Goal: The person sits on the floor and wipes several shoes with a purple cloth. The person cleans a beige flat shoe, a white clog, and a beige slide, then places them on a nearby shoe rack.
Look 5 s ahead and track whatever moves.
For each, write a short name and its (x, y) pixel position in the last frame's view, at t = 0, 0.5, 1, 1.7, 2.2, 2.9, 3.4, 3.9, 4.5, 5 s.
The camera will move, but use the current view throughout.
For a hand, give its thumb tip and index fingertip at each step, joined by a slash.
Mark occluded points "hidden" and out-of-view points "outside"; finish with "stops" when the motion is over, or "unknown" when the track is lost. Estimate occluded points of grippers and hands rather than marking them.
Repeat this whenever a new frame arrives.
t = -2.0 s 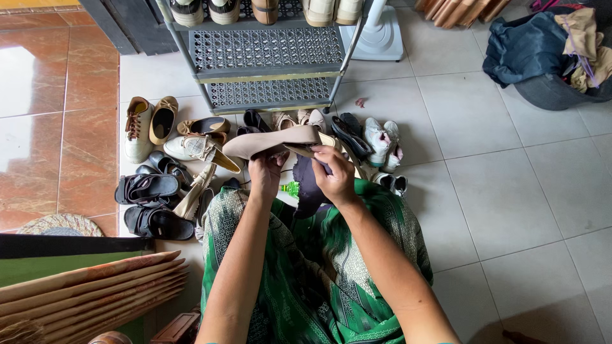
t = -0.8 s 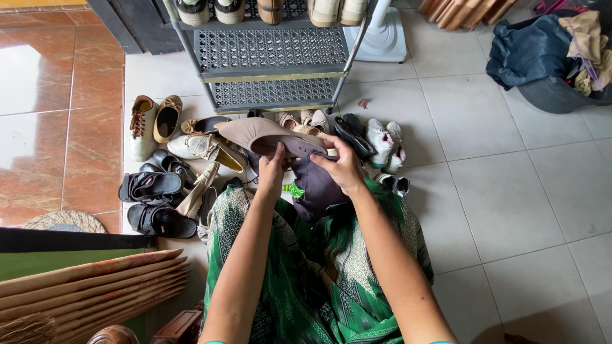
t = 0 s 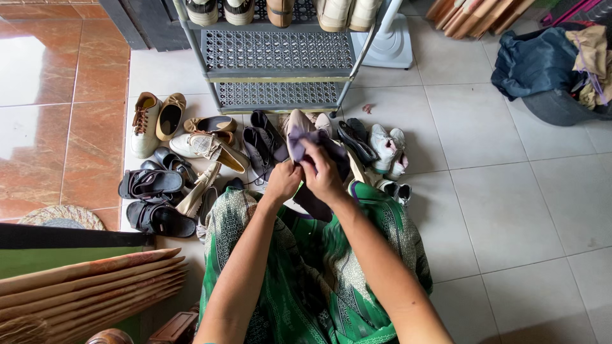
beige pointed flat shoe: (295, 134) (304, 149) (305, 141) (305, 141) (314, 152) (301, 143) (311, 151) (306, 159) (316, 150) (330, 138)
purple cloth: (308, 167) (315, 169) (314, 159) (311, 193) (324, 175) (321, 177) (324, 178) (319, 176) (321, 175) (328, 159)
left hand: (300, 163)/(299, 168) (309, 172)/(302, 179) (306, 167)/(301, 176) (300, 168)/(293, 170) (315, 178)/(309, 183) (307, 163)/(307, 170) (314, 172)/(307, 178) (304, 185)/(301, 183) (306, 176)/(299, 180) (306, 165)/(282, 158)
right hand: (305, 158)/(303, 139) (310, 146)/(310, 130) (323, 152)/(322, 141) (305, 174)/(308, 158) (335, 141)/(335, 125) (326, 153)/(326, 135) (333, 157)/(336, 140) (316, 163)/(324, 138) (325, 160)/(338, 152) (349, 143)/(363, 130)

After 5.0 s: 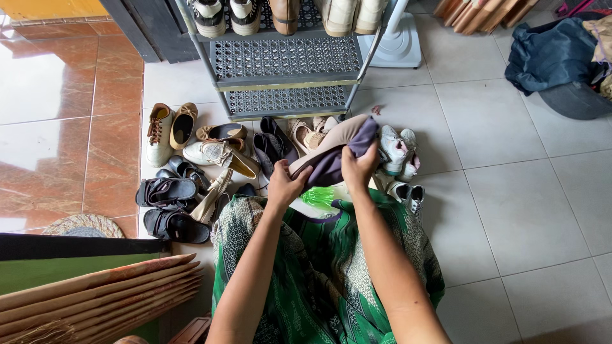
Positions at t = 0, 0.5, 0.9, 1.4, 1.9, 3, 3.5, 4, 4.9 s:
beige pointed flat shoe: (332, 141) (334, 142) (329, 144) (335, 133) (333, 130) (300, 158) (313, 148) (311, 150) (332, 150)
purple cloth: (331, 162) (332, 165) (334, 164) (309, 150) (306, 152) (320, 151) (334, 146) (326, 160) (373, 132)
left hand: (310, 169)/(286, 162) (304, 168)/(299, 154) (305, 165)/(291, 151) (300, 162)/(296, 156) (299, 158)/(298, 164) (306, 164)/(299, 161) (300, 161)/(296, 160) (298, 161)/(299, 163) (303, 165)/(309, 171)
right hand: (351, 146)/(364, 132) (356, 148)/(369, 128) (356, 149)/(370, 131) (321, 164)/(313, 153) (316, 170)/(307, 156) (331, 155)/(328, 146) (347, 141)/(346, 124) (346, 146)/(346, 125) (384, 135)/(384, 120)

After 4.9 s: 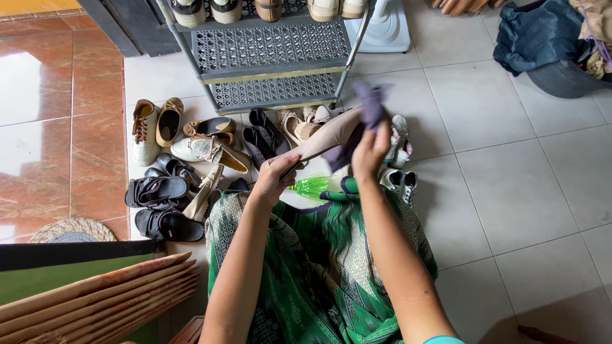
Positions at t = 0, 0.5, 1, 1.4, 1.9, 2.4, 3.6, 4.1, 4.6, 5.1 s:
beige pointed flat shoe: (321, 140) (316, 138) (295, 141) (305, 145) (316, 131) (306, 143) (311, 140) (311, 140) (327, 145) (316, 138)
purple cloth: (361, 119) (350, 116) (314, 134) (322, 151) (309, 150) (320, 153) (318, 171) (319, 173) (338, 168) (320, 174)
left hand: (293, 157)/(299, 162) (288, 157)/(293, 162) (280, 152)/(288, 156) (290, 157)/(289, 157) (287, 156)/(287, 155) (287, 156)/(290, 159) (286, 156)/(292, 160) (286, 156)/(291, 161) (292, 162)/(296, 166) (287, 157)/(295, 161)
right hand: (373, 121)/(372, 107) (345, 128)/(360, 107) (308, 158)/(302, 141) (335, 139)/(332, 121) (301, 156)/(300, 143) (311, 149)/(310, 136) (325, 139)/(325, 131) (326, 137)/(324, 131) (371, 122)/(368, 121) (343, 133)/(330, 126)

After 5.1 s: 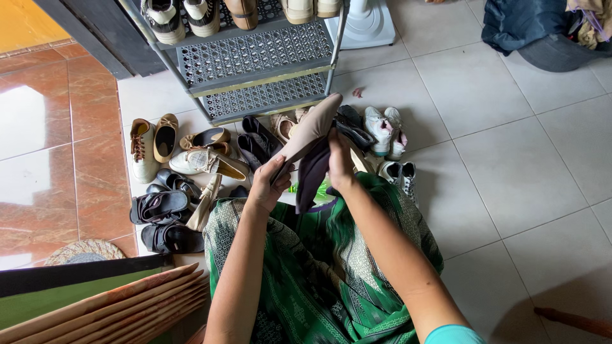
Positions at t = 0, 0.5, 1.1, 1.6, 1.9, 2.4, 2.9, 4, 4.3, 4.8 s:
beige pointed flat shoe: (306, 136) (307, 137) (310, 133) (301, 135) (300, 139) (300, 161) (294, 156) (300, 110) (308, 106) (313, 109)
purple cloth: (314, 172) (313, 187) (316, 187) (314, 188) (334, 148) (346, 137) (314, 122) (279, 149) (287, 144) (289, 147)
left hand: (278, 158)/(288, 161) (273, 152)/(296, 154) (269, 154)/(291, 159) (261, 151)/(279, 153) (265, 151)/(267, 149) (287, 157)/(278, 152) (273, 154)/(275, 154) (257, 157)/(267, 154) (263, 160)/(267, 154) (264, 154)/(274, 160)
right hand: (333, 129)/(320, 123) (317, 141)/(314, 136) (315, 140)/(313, 139) (304, 145)/(305, 143) (373, 117)/(362, 116) (314, 138)/(324, 127) (307, 132)/(322, 115) (278, 184)/(280, 169) (281, 181)/(284, 166) (285, 177)/(291, 155)

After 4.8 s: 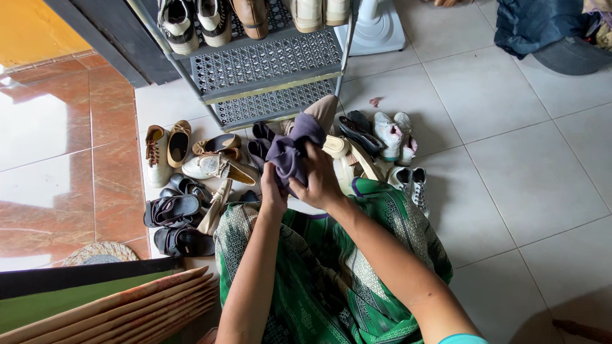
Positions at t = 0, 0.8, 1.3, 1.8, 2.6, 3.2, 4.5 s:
beige pointed flat shoe: (318, 115) (291, 135) (318, 132) (312, 141) (274, 137) (255, 143) (249, 168)
purple cloth: (294, 151) (271, 177) (300, 155) (286, 178) (322, 150) (309, 162) (315, 154)
left hand: (270, 159)/(280, 164) (264, 166)/(276, 164) (277, 163)/(285, 160) (274, 162)/(278, 158) (279, 166)/(295, 163) (272, 161)/(284, 154) (287, 162)/(283, 151)
right hand: (290, 180)/(296, 158) (283, 206)/(281, 188) (309, 161)/(317, 150) (294, 182)/(294, 169) (313, 157)/(318, 148) (306, 161)/(304, 152) (309, 155)/(313, 149)

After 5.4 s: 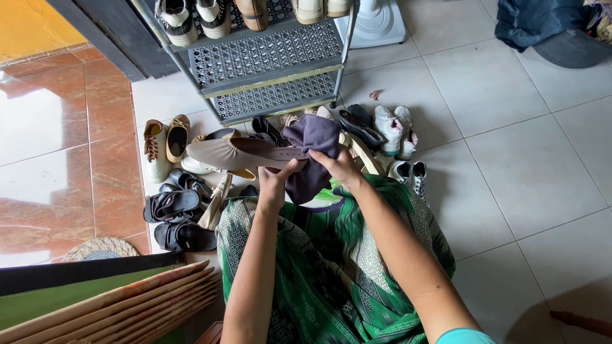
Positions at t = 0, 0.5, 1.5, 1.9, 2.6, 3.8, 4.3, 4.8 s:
beige pointed flat shoe: (245, 154) (254, 133) (237, 141) (287, 141) (287, 147) (296, 149) (279, 143) (295, 135)
purple cloth: (311, 151) (307, 174) (293, 161) (304, 167) (339, 143) (314, 163) (290, 184) (310, 174)
left hand: (295, 163)/(286, 151) (289, 167)/(284, 149) (240, 154)/(257, 156) (282, 155)/(291, 159) (285, 155)/(296, 157) (294, 158)/(287, 168) (275, 151)/(272, 166) (291, 162)/(284, 168)
right hand: (312, 153)/(311, 146) (307, 166)/(299, 160) (285, 188)/(289, 156) (304, 165)/(302, 154) (370, 122)/(348, 118) (312, 159)/(316, 145) (298, 190)/(295, 174) (313, 158)/(319, 149)

